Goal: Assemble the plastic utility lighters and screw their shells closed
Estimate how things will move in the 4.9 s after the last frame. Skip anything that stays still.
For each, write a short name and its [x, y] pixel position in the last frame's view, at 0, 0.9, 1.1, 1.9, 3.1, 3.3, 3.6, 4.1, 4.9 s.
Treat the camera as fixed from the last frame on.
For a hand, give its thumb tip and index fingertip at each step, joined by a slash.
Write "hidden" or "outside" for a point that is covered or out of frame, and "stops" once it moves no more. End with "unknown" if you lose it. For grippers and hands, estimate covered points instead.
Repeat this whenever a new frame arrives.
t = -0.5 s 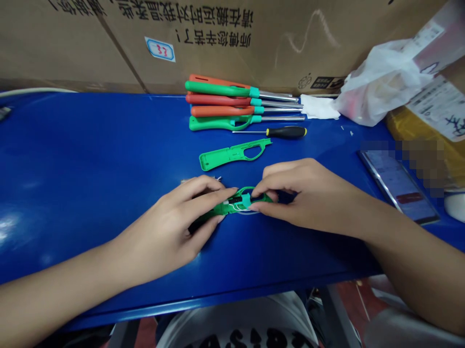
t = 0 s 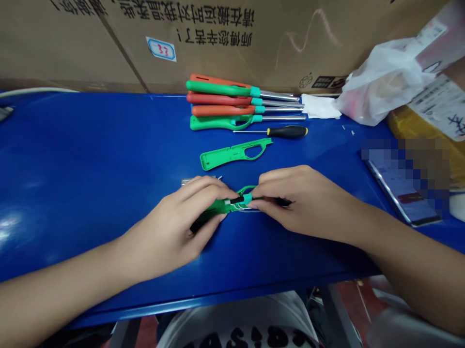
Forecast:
left hand: [223, 213]/[238, 202] [223, 213]/[241, 197] [222, 212]/[241, 196] [225, 209]/[243, 188] [226, 210]/[230, 184] [225, 209]/[229, 183] [225, 210]/[230, 183] stops
right hand: [254, 201]/[255, 210] [255, 195]/[256, 208] [253, 195]/[255, 205] [251, 198]/[243, 190] [279, 187]/[277, 196] unknown

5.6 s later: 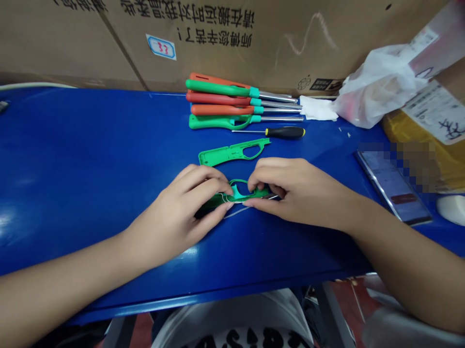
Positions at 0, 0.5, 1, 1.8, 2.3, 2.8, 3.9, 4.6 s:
right hand: [250, 202]/[254, 196] [279, 192]/[279, 195] [274, 188]/[271, 195] [263, 188]/[265, 193] [259, 185]/[263, 188] [276, 197]/[269, 189] [278, 187]/[279, 193] [261, 192]/[258, 193]

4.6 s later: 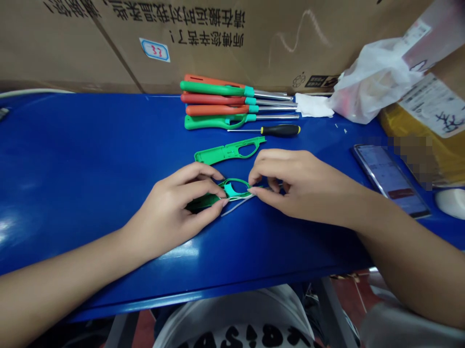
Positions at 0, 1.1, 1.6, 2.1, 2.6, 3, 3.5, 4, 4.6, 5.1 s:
open green lighter body with metal nozzle: [234, 190] [232, 193] [233, 193] [234, 193] [234, 193] [235, 194] [235, 191] [227, 192] [225, 193] [231, 191]
clear lighter fuel tank: hidden hidden hidden [193, 175] [193, 175] [193, 175] [193, 175] [193, 175] [204, 180] [205, 169]
left hand: [221, 199]/[226, 200] [222, 200]/[226, 203] [225, 203]/[229, 202] [220, 210]/[227, 206] [218, 210]/[227, 203] [218, 209]/[231, 204] [223, 215]/[223, 205] [196, 184]/[196, 172] [198, 182]/[198, 179] [199, 176]/[207, 169]
right hand: [255, 189]/[253, 191] [247, 198]/[246, 200] [245, 199]/[245, 202] [268, 191]/[265, 190] [270, 187]/[272, 198] [287, 196]/[274, 200] [279, 191]/[271, 198] [241, 203]/[234, 204] [234, 207]/[237, 211] [243, 201]/[242, 206]

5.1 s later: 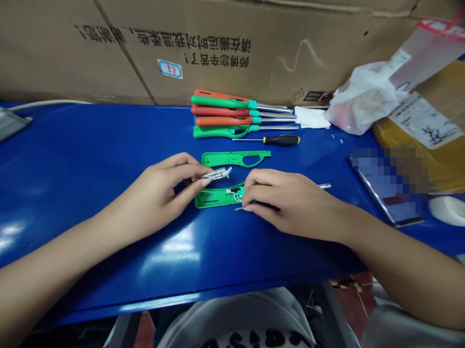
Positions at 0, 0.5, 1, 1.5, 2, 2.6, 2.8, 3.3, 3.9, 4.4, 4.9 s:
clear lighter fuel tank: [214, 175] [221, 192] [223, 196] [223, 196] [224, 196] [224, 196] [224, 197] [224, 197] [224, 195] [221, 194] [221, 194]
left hand: [209, 181]/[215, 175] [215, 198]/[227, 192] [216, 201]/[229, 195] [215, 202]/[228, 196] [217, 202]/[229, 196] [217, 203]/[230, 197] [216, 203]/[229, 196] [217, 206]/[231, 196] [217, 202]/[232, 194] stops
right hand: [249, 205]/[247, 209] [252, 196]/[244, 199] [246, 194]/[246, 201] [248, 194]/[248, 200] [248, 193]/[248, 201] [249, 194]/[248, 201] [250, 194]/[248, 201] [249, 194]/[249, 201] [247, 193]/[248, 201] [247, 189]/[247, 196] [245, 189]/[245, 195]

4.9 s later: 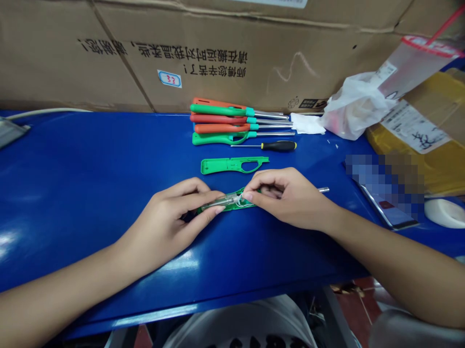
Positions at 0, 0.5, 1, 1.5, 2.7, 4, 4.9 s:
left hand: [220, 209]/[229, 199] [223, 209]/[230, 200] [221, 206]/[230, 195] [219, 207]/[232, 195] [217, 209]/[227, 199] [214, 212]/[222, 207] [219, 220]/[234, 208]
right hand: [244, 196]/[245, 202] [243, 195]/[243, 201] [245, 192]/[241, 194] [245, 193]/[242, 201] [234, 208]/[228, 202] [238, 219]/[225, 203] [256, 202]/[259, 205]

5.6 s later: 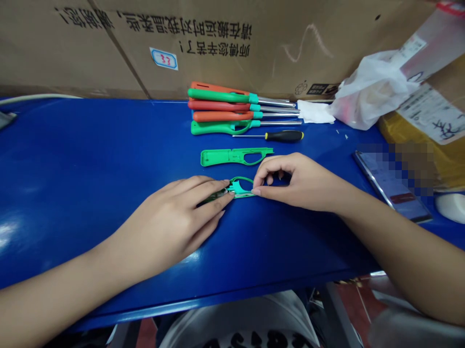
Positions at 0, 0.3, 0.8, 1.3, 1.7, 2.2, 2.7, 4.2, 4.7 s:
clear lighter fuel tank: [216, 195] [217, 195] [219, 194] [219, 194] [219, 195] [221, 192] [213, 194] [205, 198] [204, 195]
left hand: [221, 214]/[236, 198] [223, 214]/[236, 197] [223, 215]/[237, 195] [223, 215]/[238, 196] [223, 215]/[236, 196] [215, 208]/[230, 195] [223, 196]/[222, 192] [209, 198]/[211, 202] [209, 195]/[211, 198]
right hand: [257, 192]/[257, 194] [255, 191]/[255, 189] [263, 187]/[269, 190] [257, 190]/[259, 190] [258, 188]/[258, 191] [246, 189]/[249, 194] [247, 190]/[249, 197] stops

